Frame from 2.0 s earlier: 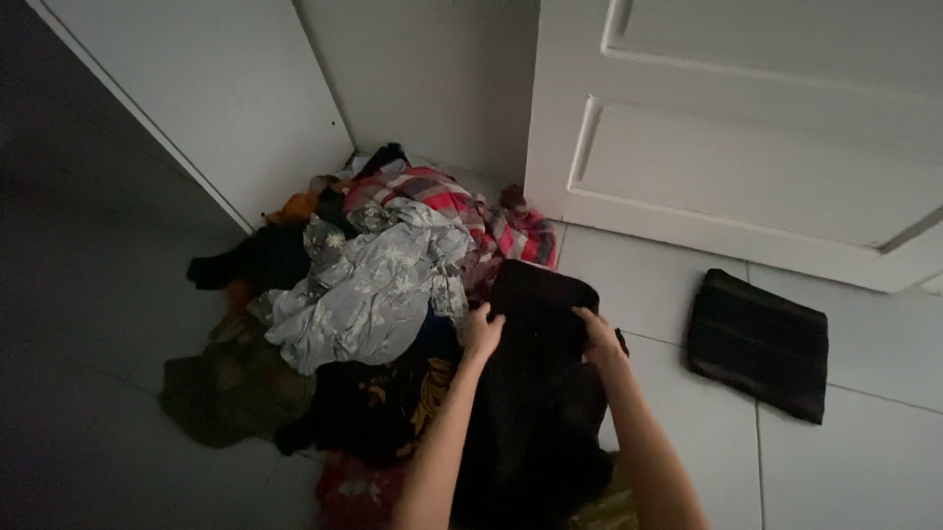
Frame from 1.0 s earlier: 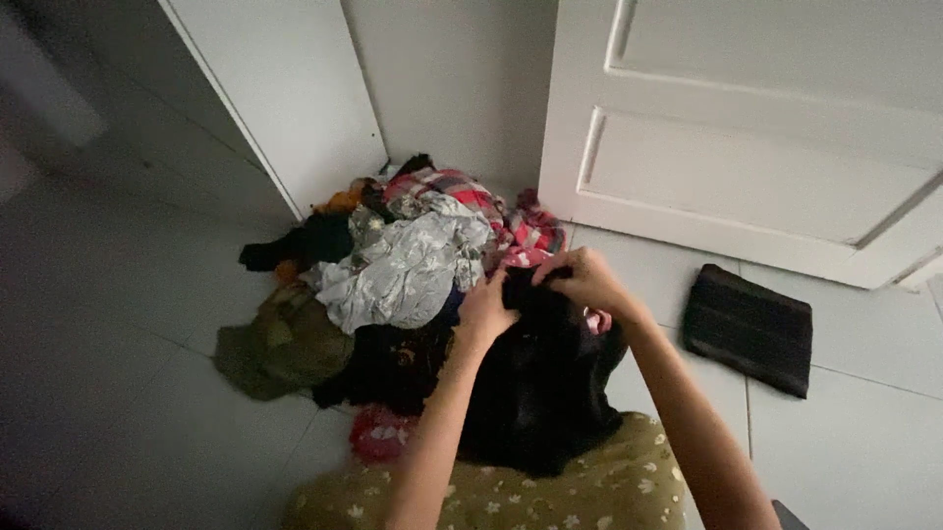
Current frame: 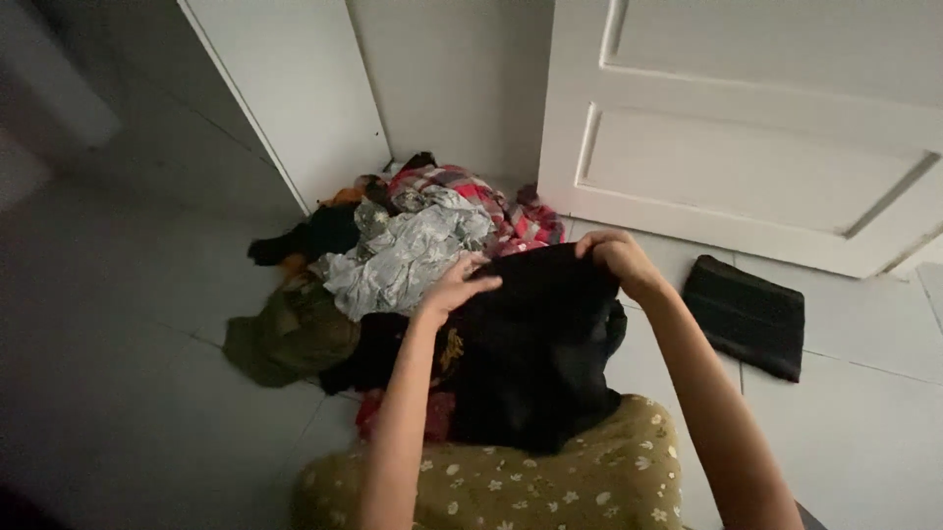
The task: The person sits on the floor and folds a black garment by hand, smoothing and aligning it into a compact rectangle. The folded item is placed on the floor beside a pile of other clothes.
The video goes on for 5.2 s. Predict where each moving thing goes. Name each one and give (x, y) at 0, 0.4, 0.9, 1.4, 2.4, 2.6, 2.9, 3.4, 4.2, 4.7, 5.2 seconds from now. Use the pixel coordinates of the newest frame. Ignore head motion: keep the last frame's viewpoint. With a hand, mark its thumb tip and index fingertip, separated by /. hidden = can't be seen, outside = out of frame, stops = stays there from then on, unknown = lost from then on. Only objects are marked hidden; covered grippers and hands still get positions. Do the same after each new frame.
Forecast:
black button-up shirt: (536, 347) (533, 353) (536, 350) (533, 320) (560, 279) (544, 288) (523, 288) (524, 325) (519, 299) (512, 331) (515, 325)
left hand: (496, 271)/(486, 262) (482, 262)/(478, 265) (503, 303)/(492, 270) (501, 234)/(491, 226) (485, 220)/(487, 195) (468, 219)/(472, 203) (418, 239)/(401, 232) (448, 236)/(444, 222) (433, 227)/(440, 187) (483, 219)/(472, 213) (506, 217)/(499, 214)
right hand: (593, 262)/(572, 258) (558, 295)/(568, 262) (591, 271)/(577, 252) (586, 243)/(578, 216) (633, 167)/(618, 145) (612, 186)/(609, 184) (652, 235)/(617, 184) (614, 201)/(609, 192) (606, 196)/(600, 183) (569, 209)/(575, 215) (529, 211)/(526, 224)

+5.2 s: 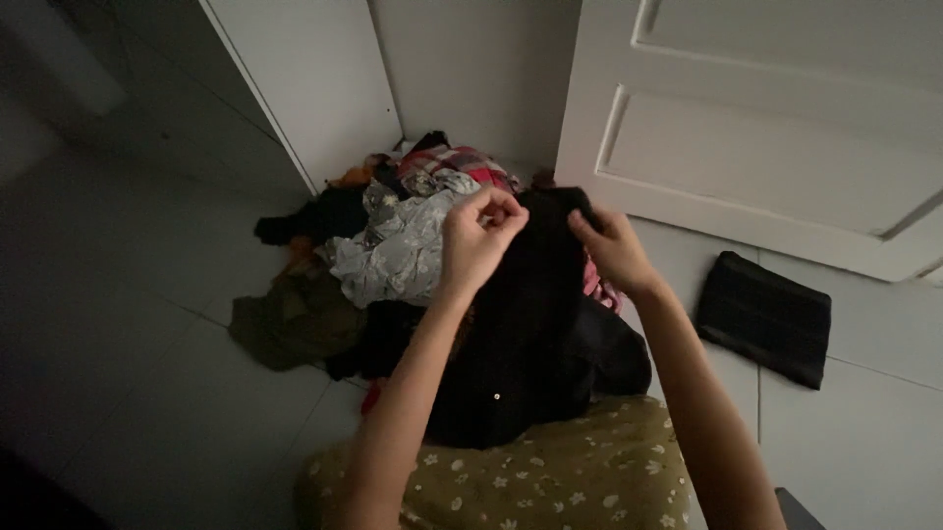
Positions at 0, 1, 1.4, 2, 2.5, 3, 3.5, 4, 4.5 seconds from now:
black button-up shirt: (533, 333) (568, 310) (561, 338) (535, 340) (539, 364) (530, 363) (539, 352) (547, 367) (544, 379)
left hand: (529, 216)/(521, 213) (530, 351)/(535, 350) (526, 349)/(531, 349) (482, 236)/(483, 232) (534, 260)/(528, 254) (503, 263)/(503, 268) (502, 275)/(512, 264) (547, 313)/(571, 298) (523, 347)/(515, 364)
right hand: (553, 209)/(549, 222) (634, 220)/(609, 211) (633, 233)/(624, 229) (592, 334)/(608, 291) (553, 302)/(535, 285) (563, 329)/(541, 316) (558, 291)/(559, 289) (573, 287)/(569, 291) (559, 299)/(554, 304)

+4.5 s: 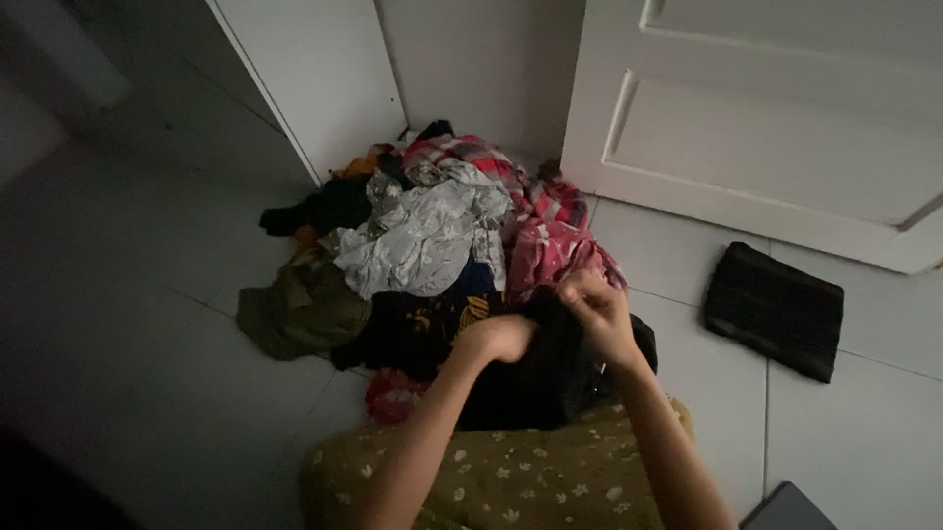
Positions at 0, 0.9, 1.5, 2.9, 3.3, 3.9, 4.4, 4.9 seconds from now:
black button-up shirt: (545, 371) (537, 361) (544, 372) (564, 357) (557, 367) (558, 368) (544, 374) (540, 376)
left hand: (525, 338)/(517, 355) (517, 273)/(540, 272) (552, 296)/(551, 298) (564, 301)/(551, 261) (575, 298)/(574, 271) (560, 284)/(563, 305) (566, 322)/(562, 307) (557, 323)/(554, 314)
right hand: (561, 290)/(555, 296) (542, 318)/(552, 289) (558, 333)/(548, 336) (602, 282)/(603, 268) (595, 312)/(601, 301) (603, 296)/(607, 286) (575, 319)/(567, 297) (567, 297)/(566, 301)

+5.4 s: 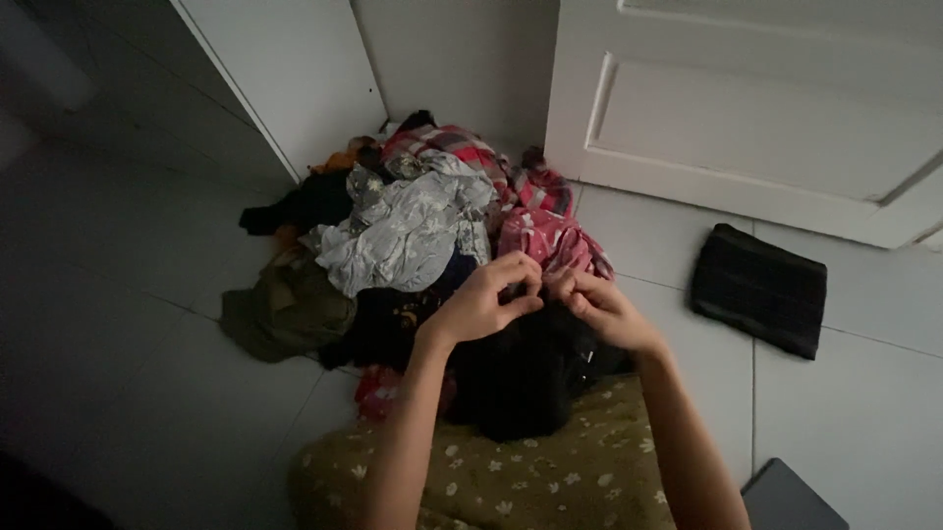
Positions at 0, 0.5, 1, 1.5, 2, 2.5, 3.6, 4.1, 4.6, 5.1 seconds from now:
black button-up shirt: (528, 365) (523, 359) (523, 347) (525, 336) (524, 355) (552, 359) (519, 343) (520, 331) (523, 320) (536, 342)
left hand: (547, 298)/(537, 300) (526, 278)/(508, 287) (502, 268)/(507, 289) (473, 264)/(461, 258) (485, 283)/(478, 271) (562, 364)/(544, 319) (508, 246)/(495, 255) (457, 232)/(457, 217) (476, 243)/(465, 240) (462, 333)/(481, 292)
right hand: (562, 297)/(558, 305) (571, 299)/(560, 286) (579, 266)/(563, 252) (570, 291)/(564, 278) (580, 314)/(580, 302) (602, 339)/(628, 311) (577, 272)/(569, 279) (614, 216)/(601, 217) (615, 201)/(596, 185) (599, 219)/(602, 198)

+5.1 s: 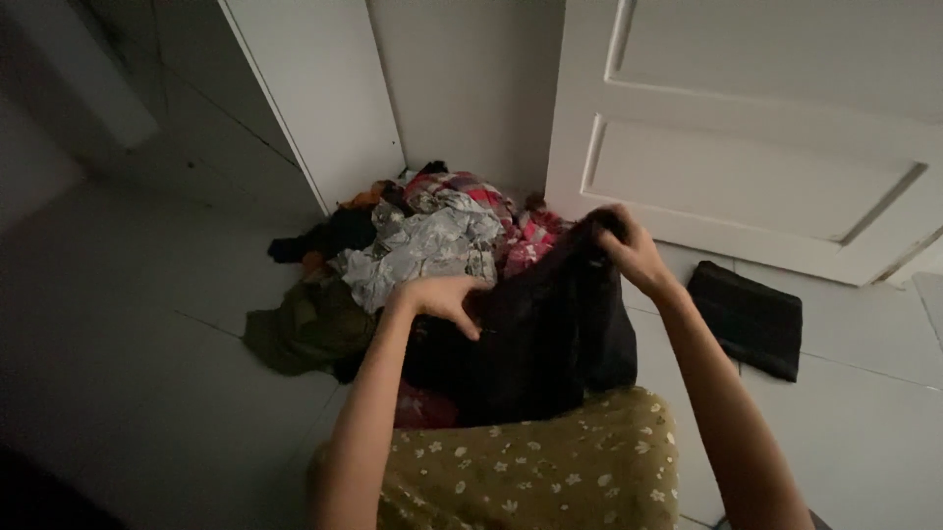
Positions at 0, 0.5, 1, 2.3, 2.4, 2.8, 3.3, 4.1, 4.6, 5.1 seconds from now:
black button-up shirt: (542, 333) (533, 284) (535, 205) (523, 357) (519, 345) (504, 318) (498, 309) (488, 295) (478, 270) (490, 285)
left hand: (479, 324)/(494, 293) (466, 193)/(476, 155) (406, 58)/(424, 38) (418, 311)/(426, 317) (422, 292)/(428, 296) (433, 230)/(430, 229) (443, 235)/(426, 219) (397, 240)/(400, 232) (389, 190)/(390, 194) (484, 198)/(486, 188)
right hand: (593, 227)/(595, 213) (627, 186)/(618, 160) (721, 69)/(716, 28) (629, 318)/(633, 326) (621, 296)/(617, 305) (590, 229)/(587, 230) (543, 247)/(550, 238) (493, 241)/(485, 235) (474, 192)/(493, 162) (517, 196)/(521, 203)

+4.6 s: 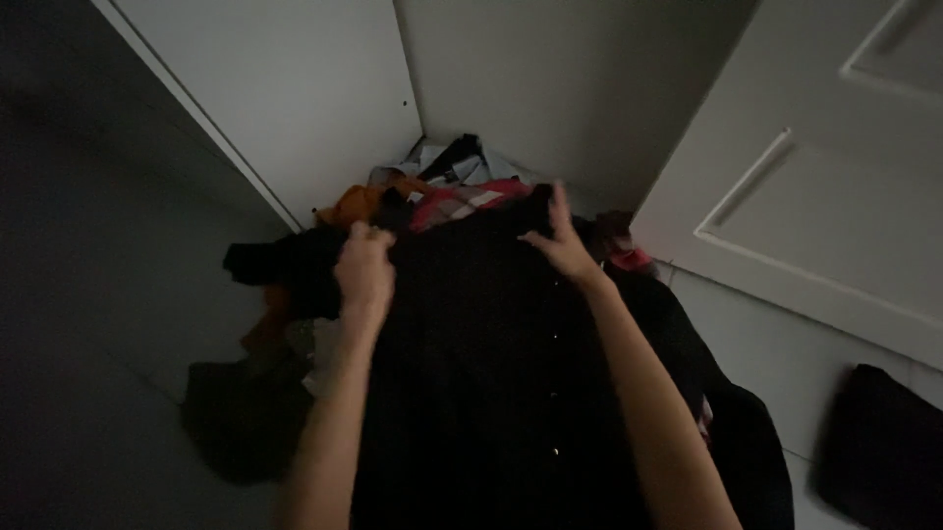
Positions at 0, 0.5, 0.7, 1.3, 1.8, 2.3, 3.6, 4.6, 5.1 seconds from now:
black button-up shirt: (523, 375) (535, 373) (541, 373) (538, 381) (548, 386) (535, 384) (547, 409) (528, 421) (533, 412)
left hand: (388, 238)/(391, 240) (540, 241)/(546, 227) (563, 254)/(554, 228) (539, 265)/(539, 234) (502, 365)/(497, 339) (463, 448)/(419, 397) outside/(394, 493) outside (381, 439)/(350, 419)
right hand: (526, 230)/(561, 179) (589, 230)/(589, 229) (579, 236)/(575, 235) (566, 269)/(570, 253) (616, 371)/(619, 347) (639, 439)/(663, 426) outside/(691, 502) outside (479, 461)/(476, 416)

